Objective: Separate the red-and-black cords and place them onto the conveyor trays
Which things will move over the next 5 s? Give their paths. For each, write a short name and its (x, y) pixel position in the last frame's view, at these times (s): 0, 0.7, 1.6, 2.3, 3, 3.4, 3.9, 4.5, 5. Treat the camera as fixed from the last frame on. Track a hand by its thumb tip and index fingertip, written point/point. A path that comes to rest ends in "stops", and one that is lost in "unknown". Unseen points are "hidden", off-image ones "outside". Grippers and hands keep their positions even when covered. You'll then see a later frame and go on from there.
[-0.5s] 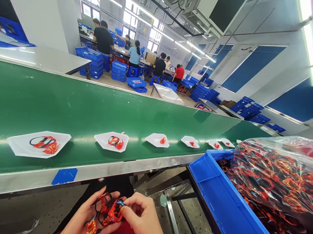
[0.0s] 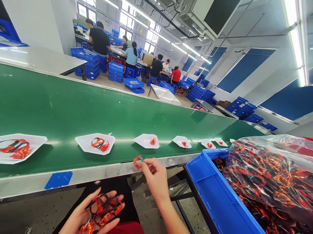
bunch of red-and-black cords: (102, 212) (96, 211) (98, 207) (98, 207) (99, 220) (101, 225) (99, 214) (100, 213) (100, 211)
red-and-black cord: (138, 162) (82, 143) stops
red-and-black cord: hidden (115, 199) (163, 142) (143, 140) stops
red-and-black cord: hidden hidden hidden (116, 198) (112, 196) (107, 201) (110, 198) (112, 197) (112, 199)
left hand: (111, 196)/(114, 190) (108, 192)/(113, 186) (104, 190)/(111, 186) (104, 192)/(108, 186) (109, 198)/(110, 192) (110, 201)/(111, 201) (113, 195)/(115, 195) (113, 196)/(113, 200) (115, 196)/(113, 202)
right hand: (142, 162)/(141, 165) (118, 209)/(121, 184) (161, 146)/(160, 139) (118, 213)/(120, 186) (118, 212)/(127, 182) (111, 215)/(111, 196) (110, 212)/(111, 199) (113, 207)/(111, 198) (115, 208)/(122, 189)

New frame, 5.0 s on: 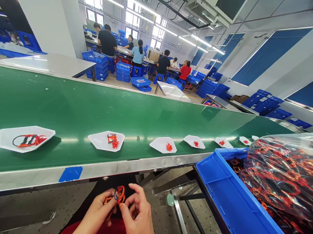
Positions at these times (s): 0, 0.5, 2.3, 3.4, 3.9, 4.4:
bunch of red-and-black cords: (108, 205) (108, 202) hidden (83, 184) (33, 216) (24, 210)
red-and-black cord: (120, 194) (122, 195) hidden hidden (69, 176) (58, 162)
right hand: (122, 204)/(129, 185) (122, 200)/(119, 201) outside (124, 179)/(111, 166) (64, 169)/(64, 170) (53, 156)/(57, 158)

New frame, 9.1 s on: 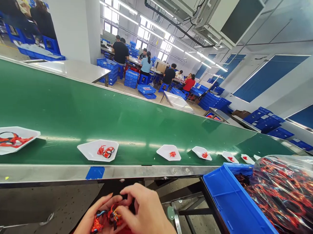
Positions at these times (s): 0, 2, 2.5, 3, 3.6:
red-and-black cord: (115, 215) (135, 148) stops
red-and-black cord: hidden (143, 199) (149, 192) (167, 148) (159, 147)
red-and-black cord: hidden hidden hidden (120, 210) (138, 201)
right hand: (119, 209)/(118, 193) (141, 196)/(139, 199) (147, 192)/(144, 195) (169, 152)/(167, 149) (144, 197)/(140, 207)

